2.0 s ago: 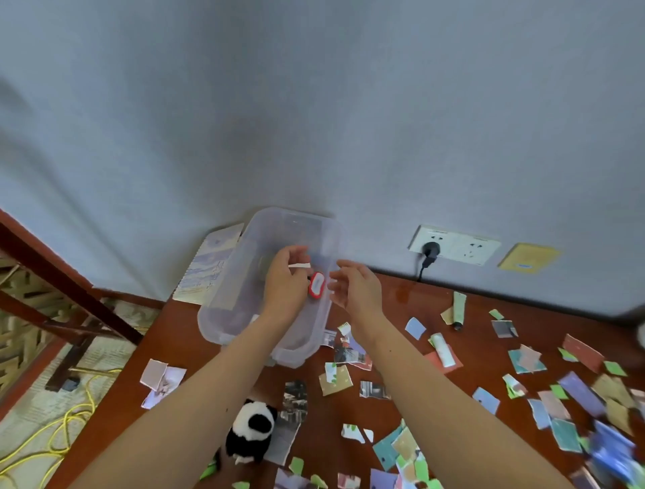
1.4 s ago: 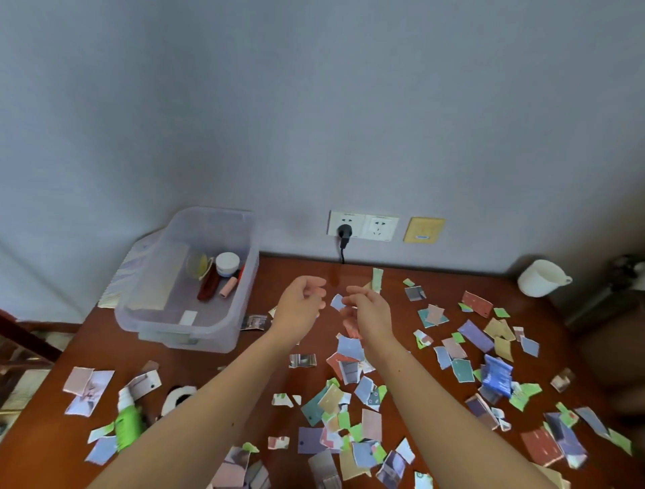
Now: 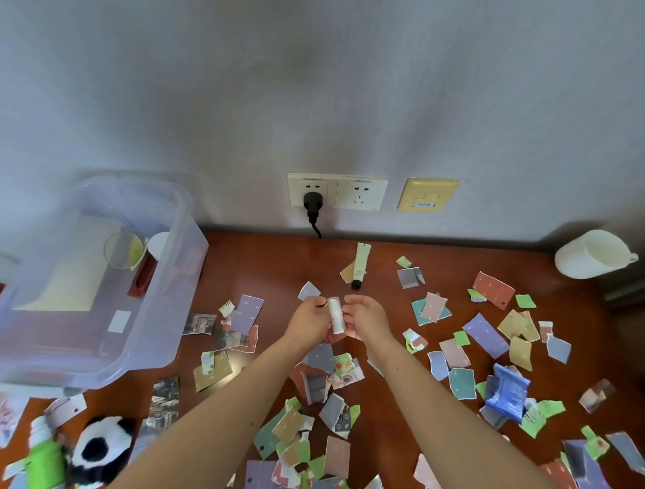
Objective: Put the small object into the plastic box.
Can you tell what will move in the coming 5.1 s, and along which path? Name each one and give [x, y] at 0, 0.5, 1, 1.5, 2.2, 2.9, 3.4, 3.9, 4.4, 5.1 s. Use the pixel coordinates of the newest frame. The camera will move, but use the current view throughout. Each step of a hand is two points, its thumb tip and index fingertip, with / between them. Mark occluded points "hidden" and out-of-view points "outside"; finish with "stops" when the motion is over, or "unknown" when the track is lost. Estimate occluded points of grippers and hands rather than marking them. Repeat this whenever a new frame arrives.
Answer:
small white bottle: [336, 315] [336, 310] [331, 283] [330, 284] [293, 317] [62, 340] [64, 316] [100, 321] [93, 322] hidden
pale green tube with black cap: [361, 265] [361, 265] [361, 256] [356, 262] [327, 280] [96, 321] [74, 290] [126, 294] [137, 315] [137, 315]
left hand: [323, 314]/[324, 302] [332, 296]/[339, 299] [330, 269]/[336, 271] [329, 268]/[335, 271] [288, 284]/[309, 297] [70, 309]/[95, 313] [45, 282]/[81, 296] [95, 278]/[118, 296] [69, 274]/[101, 281] outside
right hand: [349, 312]/[343, 301] [353, 305]/[341, 292] [354, 260]/[367, 251] [353, 272]/[362, 266] [325, 289]/[316, 302] [120, 321]/[94, 331] [85, 260]/[76, 284] [116, 259]/[149, 268] [104, 259]/[129, 272] [59, 409]/[31, 408]

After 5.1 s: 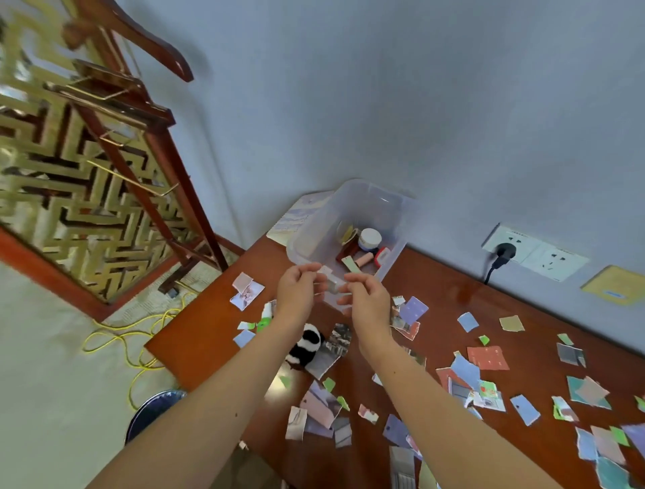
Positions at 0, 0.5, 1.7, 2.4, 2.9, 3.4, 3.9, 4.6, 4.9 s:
green spray bottle: [264, 321] hidden [268, 320] [266, 239] [327, 225] [329, 261] [335, 276] hidden hidden
panda plush toy: [304, 345] [304, 345] [297, 327] [295, 246] [355, 236] [349, 268] [350, 282] [345, 272] [345, 272]
left hand: [310, 277]/[321, 268] [275, 325]/[280, 316] [279, 317]/[270, 310] [275, 231]/[277, 233] [336, 222]/[333, 222] [337, 263]/[333, 262] [333, 264]/[336, 267] [384, 278]/[394, 274] [420, 329]/[429, 327]
right hand: [352, 288]/[343, 278] [320, 336]/[315, 320] [288, 318]/[302, 309] [282, 239]/[293, 230] [344, 235]/[358, 219] [340, 265]/[349, 253] [347, 261]/[346, 254] [412, 308]/[407, 296] [449, 362]/[444, 348]

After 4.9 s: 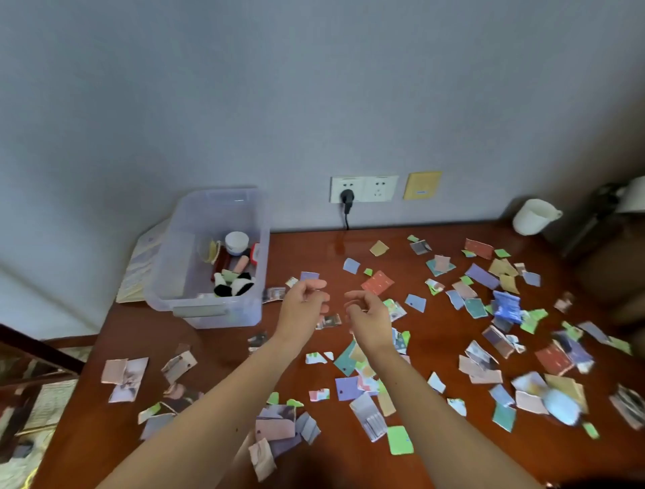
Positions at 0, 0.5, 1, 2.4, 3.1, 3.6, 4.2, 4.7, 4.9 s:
light blue rounded case: [560, 406] [560, 406] [560, 406] [548, 371] [507, 312] [500, 310] [509, 314] [475, 322] [440, 322]
blue snack packet: [507, 308] [507, 308] [507, 308] [507, 308] [509, 305] [496, 310] [503, 315] [471, 313] [440, 308]
left hand: [320, 293]/[325, 286] [437, 316]/[441, 308] [542, 353]/[548, 354] [538, 353]/[537, 354] [510, 296]/[501, 299] [498, 296]/[500, 299] [511, 298]/[511, 303] [473, 305]/[476, 311] [440, 304]/[442, 309]
right hand: [354, 304]/[345, 296] [467, 319]/[459, 311] [561, 355]/[552, 346] [547, 355]/[542, 356] [534, 301]/[529, 292] [512, 300]/[510, 295] [520, 301]/[511, 298] [483, 306]/[476, 298] [449, 303]/[443, 300]

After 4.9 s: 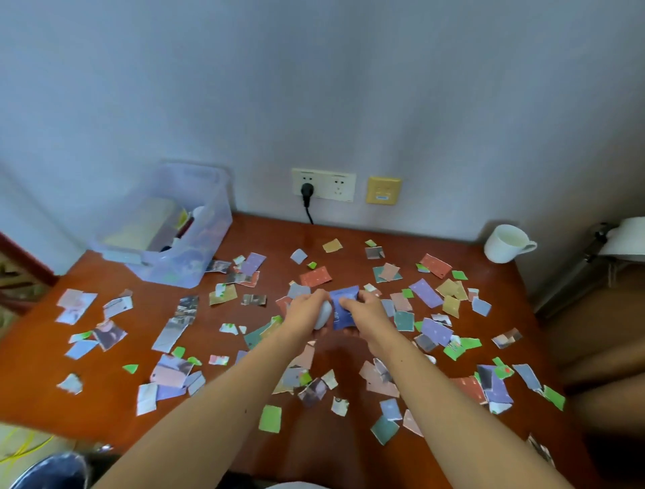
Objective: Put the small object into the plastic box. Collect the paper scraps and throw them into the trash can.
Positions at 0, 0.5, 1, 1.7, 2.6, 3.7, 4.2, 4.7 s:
light blue rounded case: [322, 315] [226, 286] [152, 235] [166, 227] hidden [163, 242] stops
blue snack packet: [345, 307] [253, 277] [194, 228] [195, 227] [185, 231] stops
left hand: [329, 298]/[331, 304] [226, 271]/[227, 277] [149, 215]/[150, 220] [148, 206]/[156, 212] [141, 219]/[148, 210] [141, 248]/[155, 238] [199, 267]/[208, 266] [221, 276]/[223, 253]
right hand: [343, 300]/[342, 298] [241, 270]/[240, 269] [174, 219]/[177, 218] [173, 216]/[185, 212] [170, 221]/[160, 209] [173, 261]/[167, 236] [227, 258]/[229, 238] [239, 265]/[248, 250]

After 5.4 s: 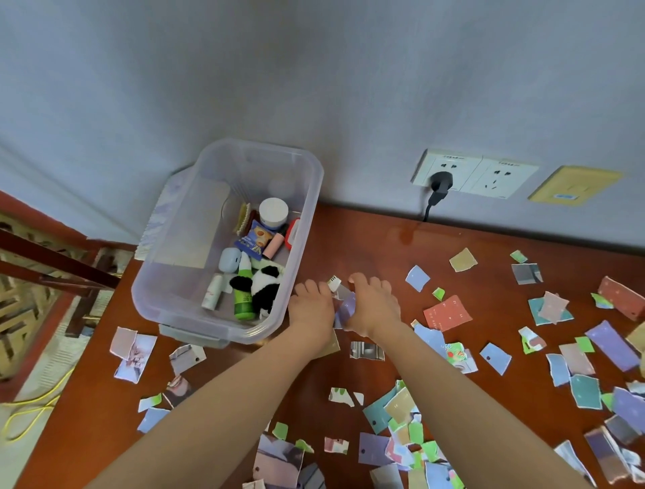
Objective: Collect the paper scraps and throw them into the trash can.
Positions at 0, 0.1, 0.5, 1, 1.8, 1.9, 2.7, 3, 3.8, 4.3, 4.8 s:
bunch of purple, red and photo paper scraps: [343, 307] [343, 309] [344, 313] [351, 309] [353, 302] [355, 303] [313, 373] [273, 403] outside outside outside
left hand: [321, 304]/[314, 285] [316, 313]/[312, 289] [316, 319]/[315, 301] [340, 323]/[329, 302] [351, 314]/[340, 292] [356, 313]/[344, 288] [277, 372]/[300, 375] [240, 401]/[250, 386] outside outside outside
right hand: [342, 317]/[353, 280] [344, 329]/[354, 290] [350, 325]/[358, 305] [383, 289]/[372, 283] [362, 301]/[359, 290] [367, 301]/[364, 288] [319, 383]/[322, 361] [277, 413]/[273, 391] outside outside outside/[123, 484]

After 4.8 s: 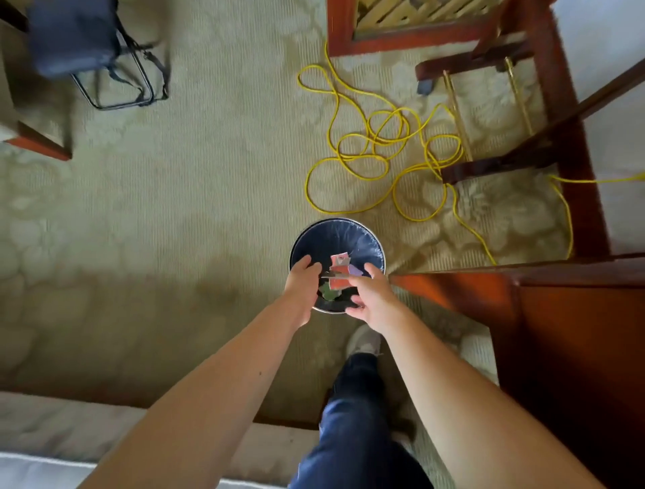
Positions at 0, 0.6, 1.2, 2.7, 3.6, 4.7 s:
bunch of purple, red and photo paper scraps: [341, 273] [328, 308] [328, 308] hidden hidden hidden
left hand: [318, 268]/[313, 259] [360, 305]/[367, 285] unknown
right hand: [347, 280]/[359, 264] [374, 327]/[381, 304] unknown

